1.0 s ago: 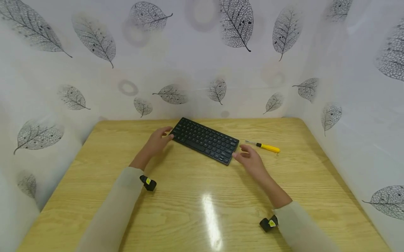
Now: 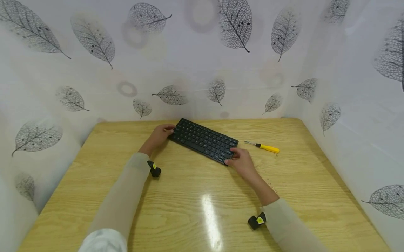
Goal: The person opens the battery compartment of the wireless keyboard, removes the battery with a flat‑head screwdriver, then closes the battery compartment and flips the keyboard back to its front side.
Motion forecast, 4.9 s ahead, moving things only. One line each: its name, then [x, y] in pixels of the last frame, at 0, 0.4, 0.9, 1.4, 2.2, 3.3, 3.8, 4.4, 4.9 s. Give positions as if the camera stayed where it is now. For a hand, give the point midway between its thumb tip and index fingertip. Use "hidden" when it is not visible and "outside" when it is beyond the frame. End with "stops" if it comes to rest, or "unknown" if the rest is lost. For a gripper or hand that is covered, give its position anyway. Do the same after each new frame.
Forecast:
black wireless keyboard: [203, 141] [203, 141] [203, 141] [203, 143] [201, 148] [202, 153] [205, 156] stops
left hand: [173, 128] [173, 128] [174, 128] [172, 132] [168, 142] [167, 155] [169, 158] [169, 155] [169, 146]
right hand: [228, 155] [228, 156] [228, 156] [229, 156] [232, 155] [236, 154] [239, 157] [240, 159] [241, 162]

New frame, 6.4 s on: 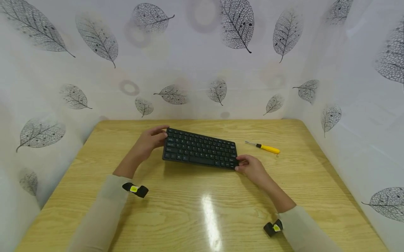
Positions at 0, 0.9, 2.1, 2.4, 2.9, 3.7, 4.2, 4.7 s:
black wireless keyboard: [201, 149] [193, 142] [205, 137] [209, 137] [212, 137] [218, 137] [222, 136] [229, 135]
left hand: [167, 130] [169, 111] [197, 98] [203, 97] [210, 95] [218, 97] [220, 108] [227, 127]
right hand: [236, 164] [222, 167] [210, 149] [210, 135] [212, 116] [220, 115] [229, 114] [240, 114]

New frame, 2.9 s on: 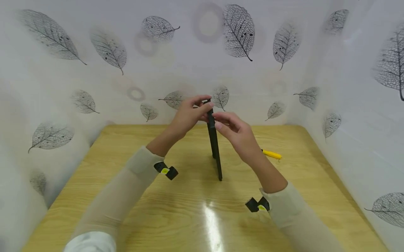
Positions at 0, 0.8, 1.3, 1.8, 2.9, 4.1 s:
black wireless keyboard: [214, 140] [220, 140] [224, 139] [231, 138] [244, 141] [223, 151]
left hand: [212, 100] [220, 102] [222, 112] [229, 131] [226, 156] [198, 157]
right hand: [214, 120] [222, 119] [230, 118] [241, 118] [270, 122] [259, 146]

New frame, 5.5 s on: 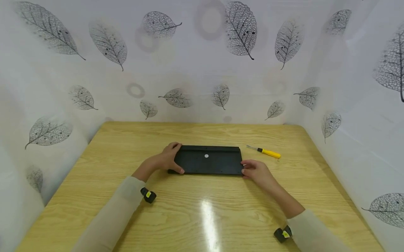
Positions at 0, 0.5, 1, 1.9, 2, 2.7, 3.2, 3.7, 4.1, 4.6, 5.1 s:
left hand: [183, 157] [180, 159] [182, 157] [216, 149] [219, 149] [226, 151] stops
right hand: [242, 167] [240, 172] [240, 164] [233, 151] stops

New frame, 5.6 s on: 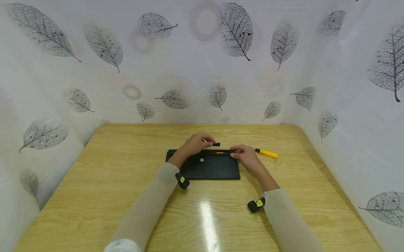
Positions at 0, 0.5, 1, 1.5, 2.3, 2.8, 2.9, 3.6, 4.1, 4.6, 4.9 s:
small black battery cover: [215, 144] [186, 141] [173, 142] stops
left hand: [214, 143] [185, 140] [172, 142] [171, 139] [192, 142] [209, 149] [211, 149] [217, 151] stops
right hand: [230, 151] [230, 152] [230, 151] [230, 151] [230, 151] [230, 151] [230, 151] [231, 150] [262, 142] [269, 152] [268, 154]

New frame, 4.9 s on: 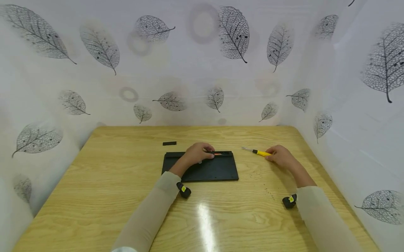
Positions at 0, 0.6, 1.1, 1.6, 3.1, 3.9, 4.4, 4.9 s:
yellow-handled screwdriver: [259, 153] [260, 148] [258, 142] [243, 140] [228, 140] [225, 140] [229, 140] [235, 141]
right hand: [266, 155] [267, 145] [263, 133] [249, 129] [229, 131] [224, 132] [231, 130] [242, 132]

